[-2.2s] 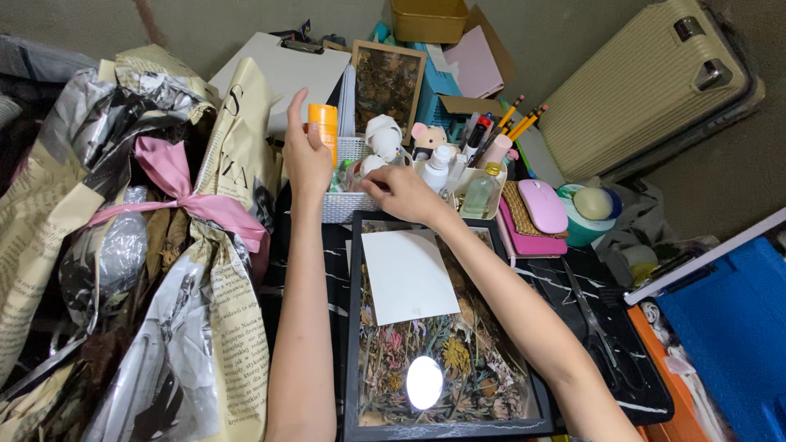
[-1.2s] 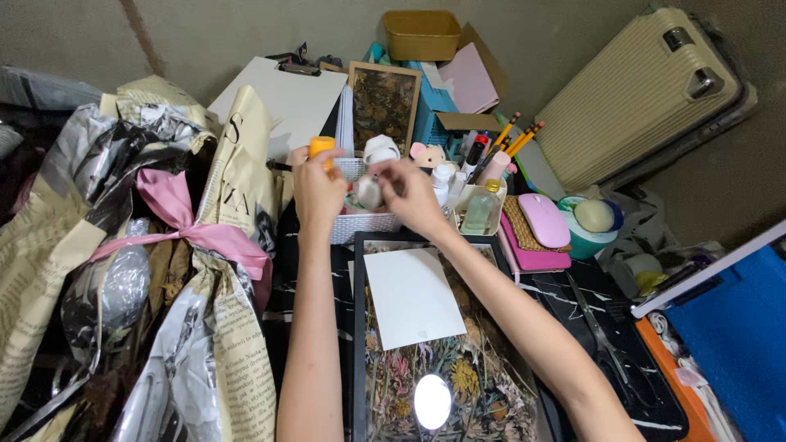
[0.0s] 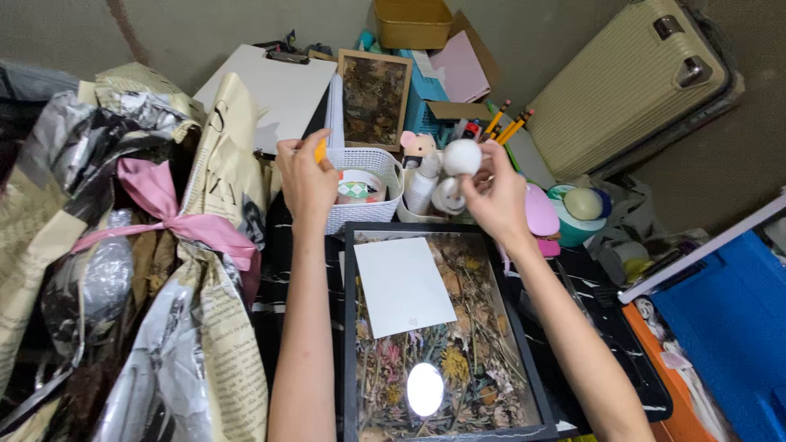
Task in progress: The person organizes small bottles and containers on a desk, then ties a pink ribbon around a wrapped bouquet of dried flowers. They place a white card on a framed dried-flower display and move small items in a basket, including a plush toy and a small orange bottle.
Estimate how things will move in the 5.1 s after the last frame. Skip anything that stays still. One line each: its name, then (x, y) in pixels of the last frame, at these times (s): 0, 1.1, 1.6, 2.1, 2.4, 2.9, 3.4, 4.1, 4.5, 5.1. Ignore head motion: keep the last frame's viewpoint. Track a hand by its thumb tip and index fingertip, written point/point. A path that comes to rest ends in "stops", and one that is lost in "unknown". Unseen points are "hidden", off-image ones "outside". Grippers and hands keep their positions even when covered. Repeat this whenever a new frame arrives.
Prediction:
white figurine with round ball: (457, 176) (460, 173) (455, 191) (468, 185) (464, 186) (464, 184) (499, 202) (489, 219) stops
left hand: (324, 165)/(326, 134) (326, 164)/(324, 135) (328, 164)/(327, 133) (329, 164)/(329, 134) (331, 165)/(323, 133) (331, 164)/(323, 133) (332, 164)/(323, 132) (330, 164)/(321, 129) (328, 171)/(307, 129) (328, 164)/(301, 129)
right hand: (462, 174)/(474, 147) (463, 175)/(470, 144) (468, 204)/(446, 189) (442, 217)/(428, 208) (431, 223)/(425, 215) (426, 223)/(428, 215) (429, 215)/(423, 201) (343, 177)/(328, 150) (339, 169)/(347, 161) (340, 181)/(342, 166)

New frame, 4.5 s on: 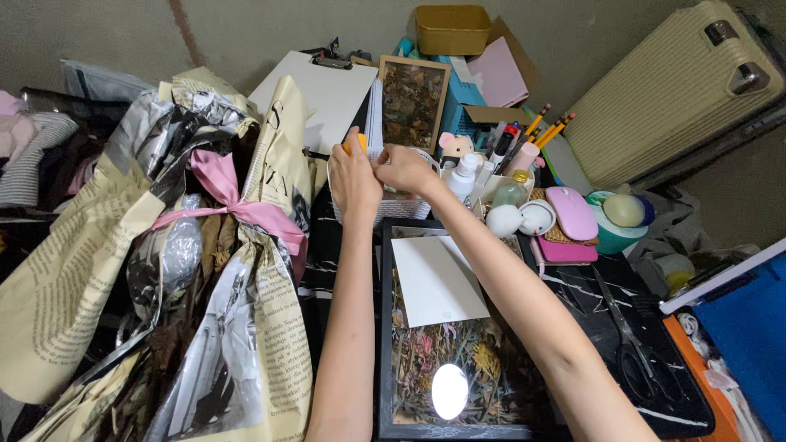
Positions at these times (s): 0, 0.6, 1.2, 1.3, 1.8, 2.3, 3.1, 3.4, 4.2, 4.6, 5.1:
roll of clear tape: hidden hidden (384, 164) (389, 165) (405, 157) (400, 145) (359, 138) (357, 138) (353, 139) (348, 132) (354, 135)
stack of colorful notepads: (396, 188) (396, 188) (396, 188) (396, 188) (396, 188) (396, 188) (396, 188) (396, 188) (381, 188) (387, 179) (383, 179)
left hand: (369, 169)/(352, 129) (369, 162)/(347, 129) (372, 168)/(345, 126) (372, 167)/(347, 128) (362, 156)/(341, 126) (373, 135)/(368, 141) (357, 129)/(336, 138) (351, 130)/(334, 140) (346, 129)/(333, 142) (346, 129)/(329, 133) (352, 130)/(330, 134)
right hand: (378, 167)/(386, 161) (379, 179)/(381, 165) (392, 162)/(385, 146) (399, 161)/(385, 148) (419, 134)/(410, 125) (411, 127)/(401, 112) (390, 200)/(385, 173) (390, 202)/(371, 174) (380, 203)/(361, 178) (386, 194)/(370, 169) (359, 198)/(367, 181)

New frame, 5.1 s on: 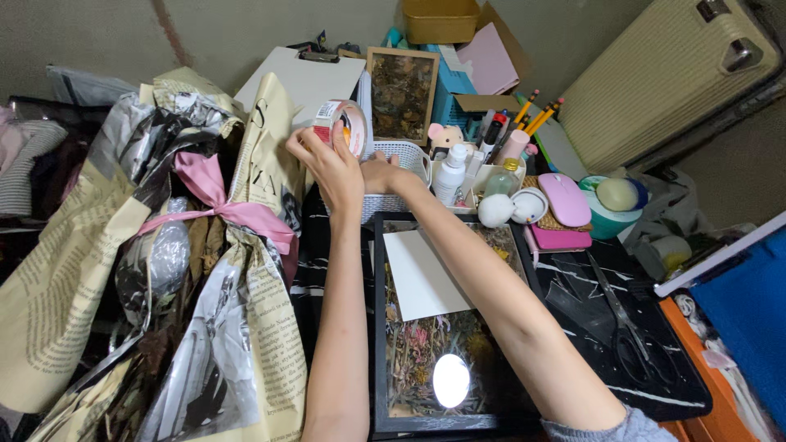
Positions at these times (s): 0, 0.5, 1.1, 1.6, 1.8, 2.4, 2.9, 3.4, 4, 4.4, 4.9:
small orange bottle: (343, 129) (331, 131) (335, 132) (336, 135) (336, 133) (313, 119) (325, 130) (354, 152) hidden hidden hidden
roll of clear tape: (340, 130) (327, 126) (330, 130) (331, 129) (330, 130) (307, 111) (321, 123) (353, 146) (356, 158) (352, 162) (348, 144)
stack of colorful notepads: (369, 174) (365, 174) (370, 177) (375, 181) (376, 183) (368, 155) (398, 119) (516, 204) (575, 308) stops
left hand: (337, 125)/(316, 130) (318, 126)/(305, 132) (327, 125)/(309, 133) (329, 124)/(311, 131) (329, 125)/(312, 130) (297, 112)/(281, 113) (315, 114)/(300, 118) (354, 134)/(334, 132) (356, 138)/(334, 142) (345, 144)/(341, 129) (337, 138)/(329, 116)
right hand: (350, 193)/(358, 176) (366, 192)/(361, 171) (354, 188)/(354, 169) (385, 193)/(355, 165) (388, 197)/(357, 169) (386, 174)/(376, 141) (398, 127)/(404, 112) (542, 189)/(524, 182) (584, 306)/(584, 281) (495, 246)/(502, 210) (370, 186)/(364, 178)

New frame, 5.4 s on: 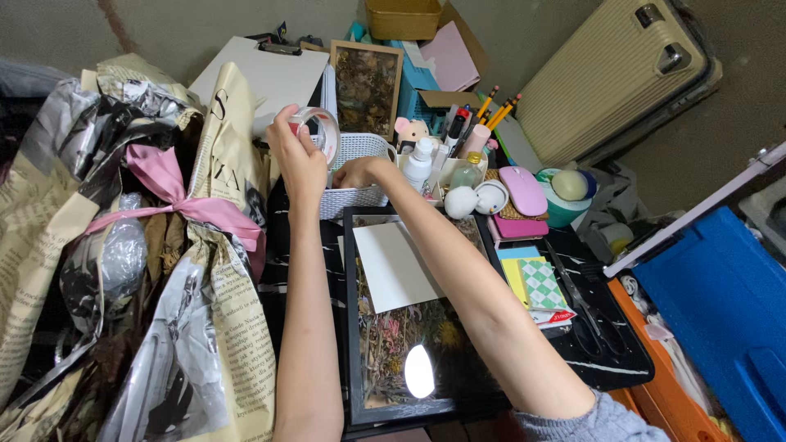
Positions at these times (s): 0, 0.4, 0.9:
right hand: (342, 197)/(341, 191) (333, 198)/(324, 174) (346, 193)/(338, 193)

